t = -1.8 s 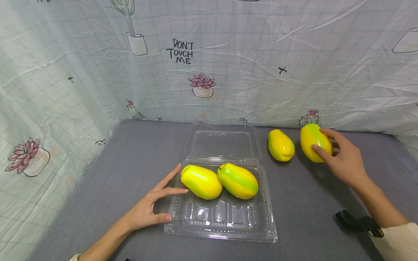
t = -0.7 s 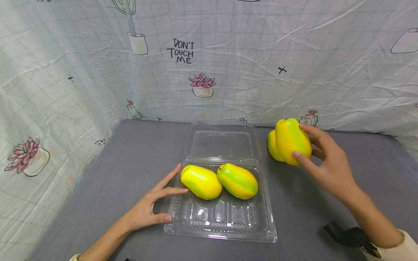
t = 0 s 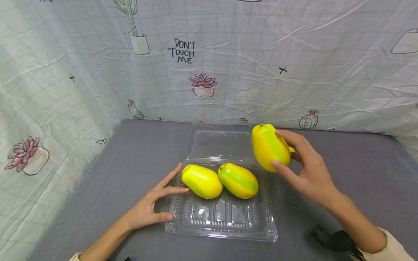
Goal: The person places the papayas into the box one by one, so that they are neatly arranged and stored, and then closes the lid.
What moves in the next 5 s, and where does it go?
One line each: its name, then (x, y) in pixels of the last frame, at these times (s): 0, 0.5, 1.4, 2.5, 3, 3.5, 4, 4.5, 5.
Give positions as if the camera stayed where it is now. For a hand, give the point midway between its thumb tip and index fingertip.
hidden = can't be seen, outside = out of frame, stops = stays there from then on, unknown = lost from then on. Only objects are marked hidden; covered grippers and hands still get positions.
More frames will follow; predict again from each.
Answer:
yellow-green papaya: (270, 148) (254, 157) (230, 178) (201, 203) (196, 208) stops
right hand: (274, 150) (257, 160) (231, 182) (203, 211) (197, 217) (195, 214) (197, 213) stops

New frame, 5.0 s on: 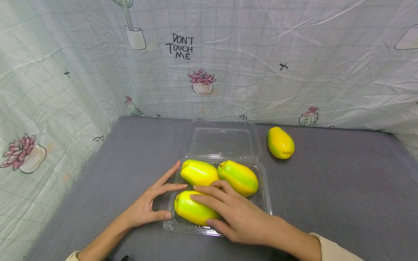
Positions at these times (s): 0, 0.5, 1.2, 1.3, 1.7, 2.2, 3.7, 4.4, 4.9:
right hand: (197, 212) (197, 212) (206, 198) (208, 195) (224, 177) (248, 155) (283, 133) (281, 139) (281, 140)

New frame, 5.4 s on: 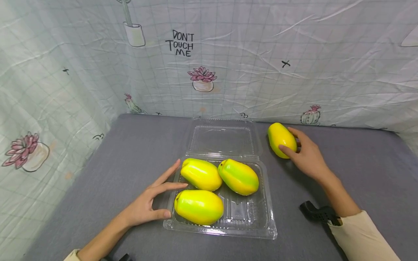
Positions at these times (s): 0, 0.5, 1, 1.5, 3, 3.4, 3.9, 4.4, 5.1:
yellow-green papaya: (282, 141) (283, 136) (280, 136) (274, 141) (252, 179) (245, 190) (240, 201) (240, 203) (240, 207)
right hand: (283, 138) (285, 135) (282, 136) (276, 144) (257, 184) (250, 195) (246, 206) stops

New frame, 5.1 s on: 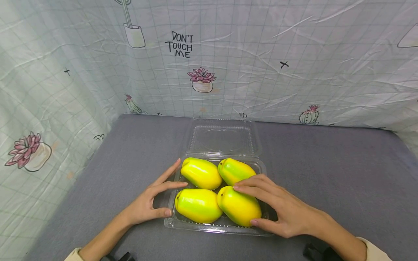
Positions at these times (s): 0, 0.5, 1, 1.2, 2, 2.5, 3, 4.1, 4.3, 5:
left hand: (178, 198) (178, 198) (177, 198) (175, 189) (168, 137) (177, 131) (179, 128) (177, 122) stops
right hand: (242, 206) (243, 207) (243, 205) (244, 198) (267, 140) (264, 139) (261, 141) (264, 136) (265, 136) (269, 134)

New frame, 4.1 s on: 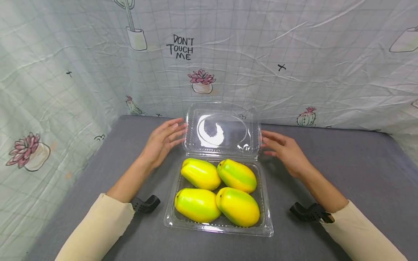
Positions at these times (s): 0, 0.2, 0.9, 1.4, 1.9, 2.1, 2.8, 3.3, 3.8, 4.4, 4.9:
clear plastic clamshell box: (220, 181) (220, 181) (221, 179) (220, 173) (221, 172) (221, 173) (220, 174) (221, 175) (221, 178) stops
left hand: (178, 123) (176, 121) (177, 120) (177, 121) (176, 126) (176, 128) (174, 137) (173, 148) (165, 154) (161, 167) (163, 175)
right hand: (263, 137) (263, 136) (268, 134) (270, 132) (272, 134) (273, 136) (273, 143) (274, 152) (275, 163) (280, 171) (277, 179)

